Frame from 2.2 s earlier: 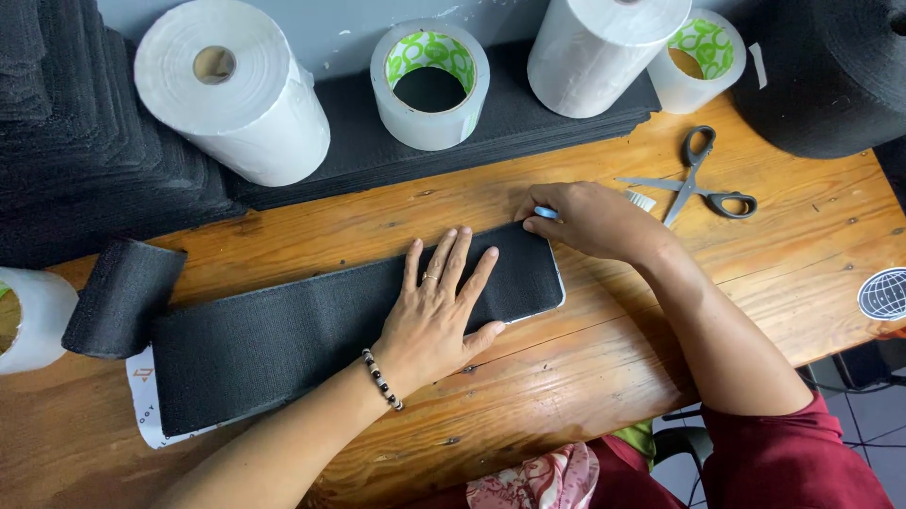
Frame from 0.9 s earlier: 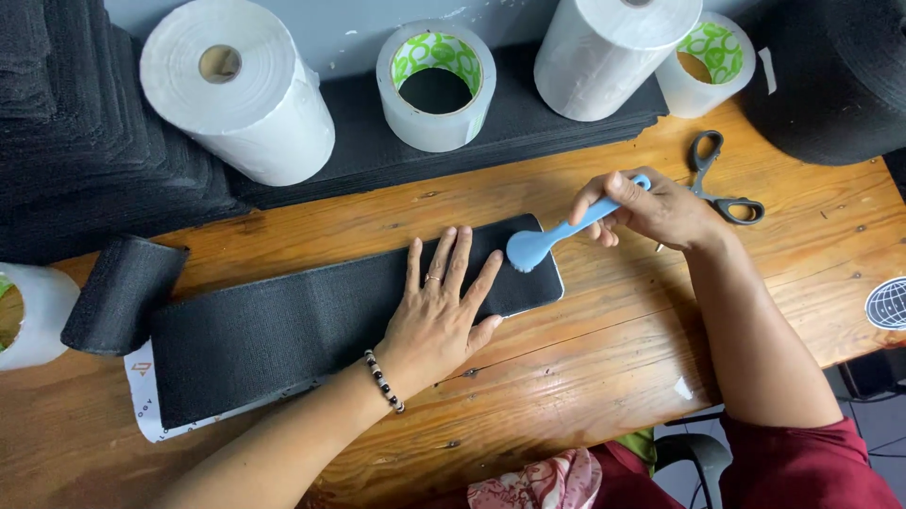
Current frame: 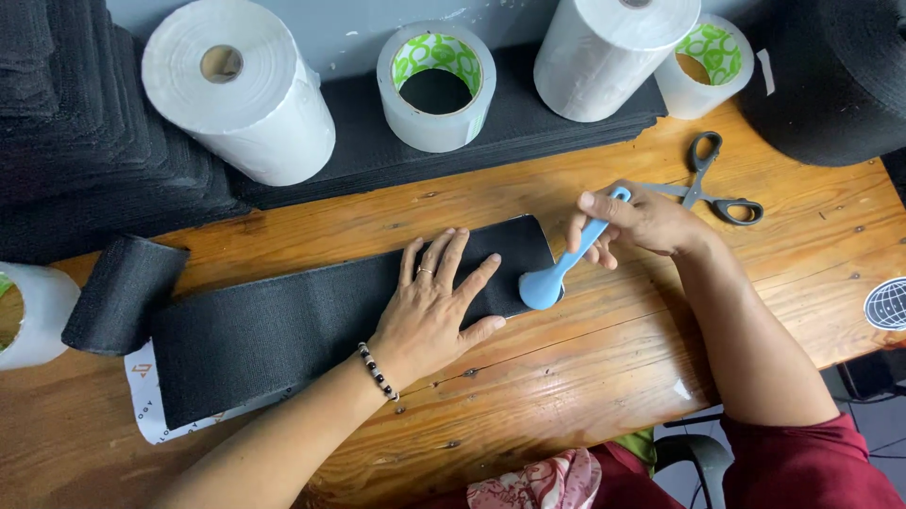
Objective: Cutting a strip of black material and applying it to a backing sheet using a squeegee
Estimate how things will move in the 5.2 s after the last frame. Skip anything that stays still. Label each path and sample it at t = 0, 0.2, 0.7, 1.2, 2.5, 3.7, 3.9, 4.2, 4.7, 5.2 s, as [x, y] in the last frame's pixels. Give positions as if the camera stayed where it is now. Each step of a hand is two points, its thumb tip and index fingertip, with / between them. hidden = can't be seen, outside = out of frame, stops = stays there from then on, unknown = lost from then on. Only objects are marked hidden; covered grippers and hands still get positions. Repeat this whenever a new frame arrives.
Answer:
light blue plastic brush: [572, 256] [576, 188] [571, 195] [580, 195] [610, 190] [617, 219] [619, 218] [639, 188] [554, 196] [571, 204]
right hand: [582, 188]/[570, 235] [609, 142]/[578, 180] [605, 148]/[575, 189] [611, 141]/[582, 187] [640, 129]/[615, 184] [531, 265]/[539, 220] [534, 259]/[540, 214] [621, 165]/[602, 176] [593, 168]/[574, 194] [610, 138]/[591, 187]

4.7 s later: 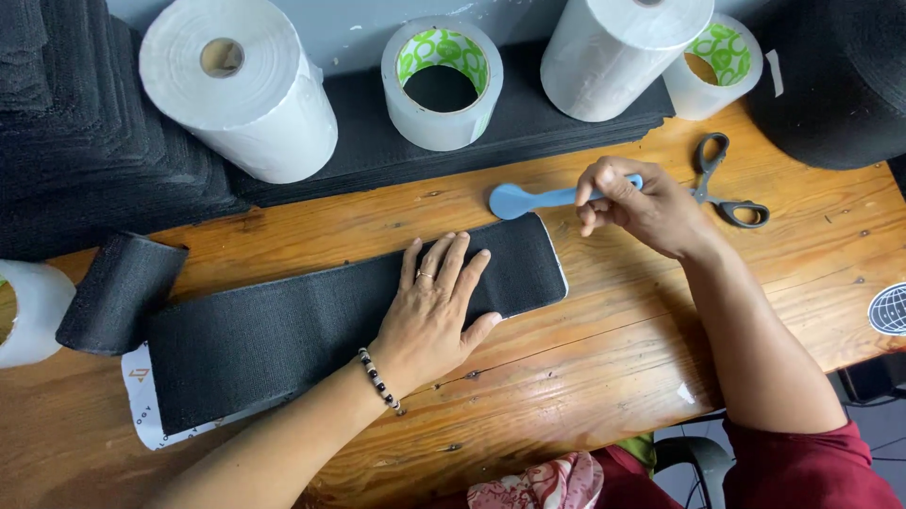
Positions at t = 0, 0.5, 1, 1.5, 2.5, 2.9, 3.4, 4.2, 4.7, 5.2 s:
light blue plastic brush: [561, 197] [577, 205] [571, 216] [617, 201] [592, 219] [633, 181] [578, 174] [558, 211] [562, 195] [572, 209]
long black fabric strip: [354, 312] [356, 310] [355, 314] [356, 308] [371, 321] [357, 321] [330, 320] [341, 310] stops
left hand: [496, 317]/[487, 255] [498, 316]/[487, 255] [503, 316]/[488, 255] [501, 321]/[491, 257] [507, 330]/[502, 264] [493, 333]/[491, 265] [460, 336]/[460, 268] [467, 324]/[467, 258] [473, 321]/[471, 256] [474, 320]/[466, 253]
right hand: [601, 169]/[581, 195] [619, 139]/[598, 188] [607, 168]/[593, 199] [544, 233]/[545, 201] [551, 231]/[553, 207] [648, 150]/[624, 171] [605, 154]/[585, 159] [586, 189]/[562, 202] [590, 165]/[564, 180] [603, 154]/[577, 189]

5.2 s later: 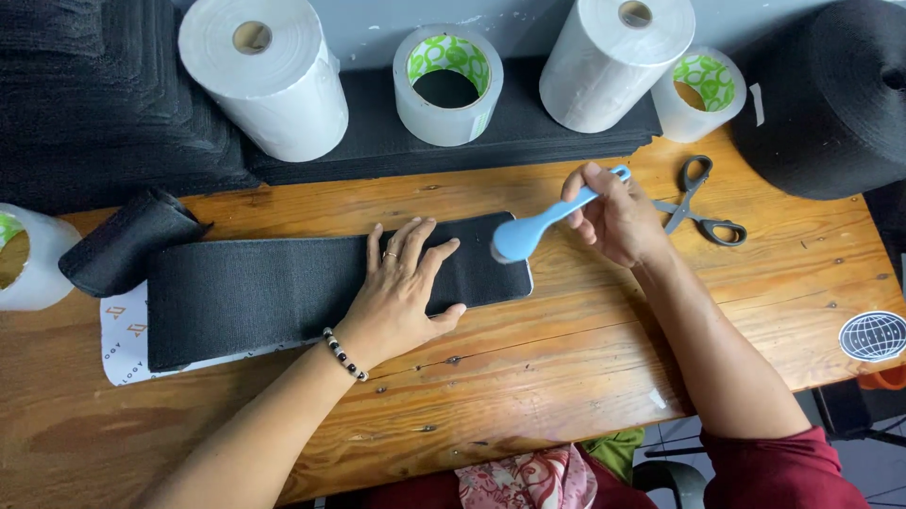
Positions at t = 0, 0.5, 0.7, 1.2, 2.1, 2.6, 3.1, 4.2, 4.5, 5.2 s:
light blue plastic brush: [556, 213] [547, 222] [583, 202] [560, 220] [577, 194] [518, 230] [520, 227] [550, 205] [519, 226] [531, 182]
right hand: [587, 164]/[562, 195] [579, 179]/[554, 209] [619, 165]/[591, 200] [486, 249]/[485, 232] [548, 184]/[536, 198] [536, 197]/[521, 219] [531, 202]/[522, 221] [549, 195]/[541, 210] [537, 200]/[524, 218] [565, 166]/[542, 175]

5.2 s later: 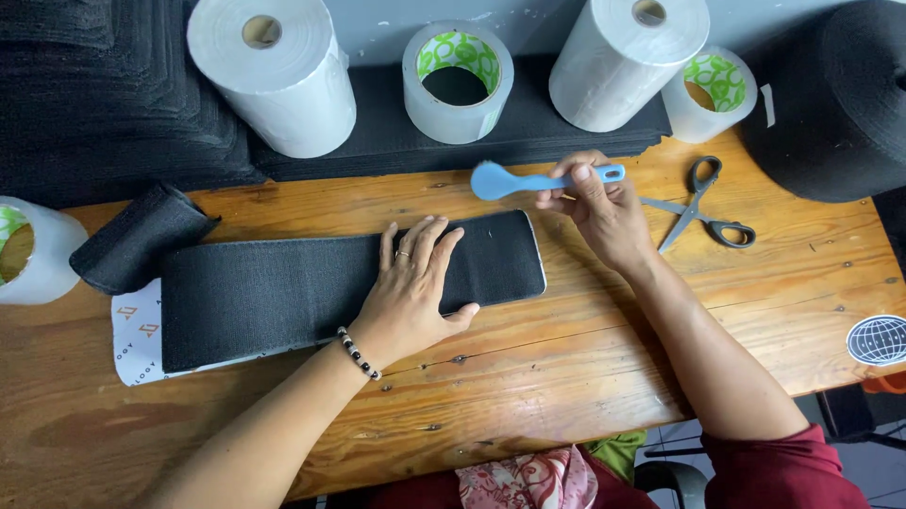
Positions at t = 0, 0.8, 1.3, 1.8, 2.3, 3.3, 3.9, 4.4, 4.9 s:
light blue plastic brush: [542, 181] [553, 197] [539, 209] [545, 210] [553, 209] [559, 205] [544, 181] [543, 194] [531, 210]
right hand: [577, 165]/[553, 174] [577, 160]/[554, 182] [566, 171]/[545, 190] [569, 173]/[552, 191] [582, 168]/[564, 189] [586, 162]/[565, 184] [578, 158]/[552, 173] [574, 166]/[550, 184] [559, 173]/[536, 194]

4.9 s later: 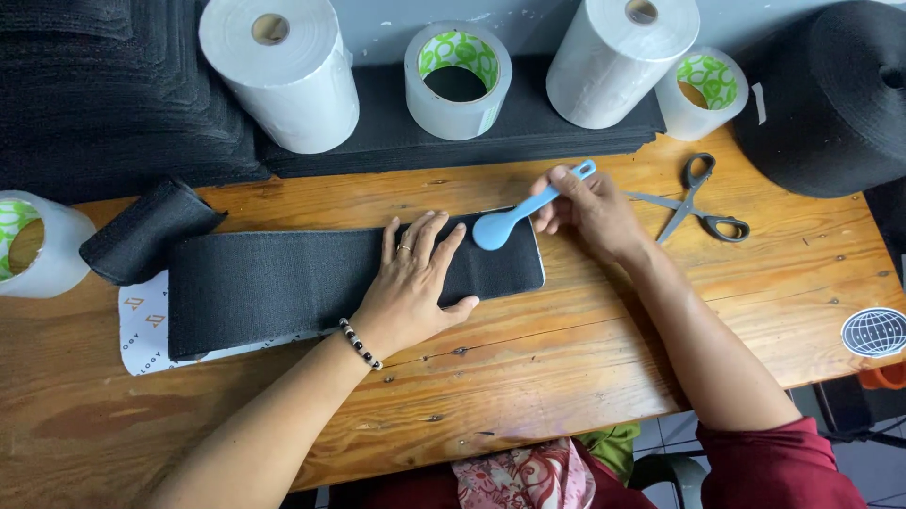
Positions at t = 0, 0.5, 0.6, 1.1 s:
light blue plastic brush: [529, 206] [525, 226] [532, 214] [541, 194]

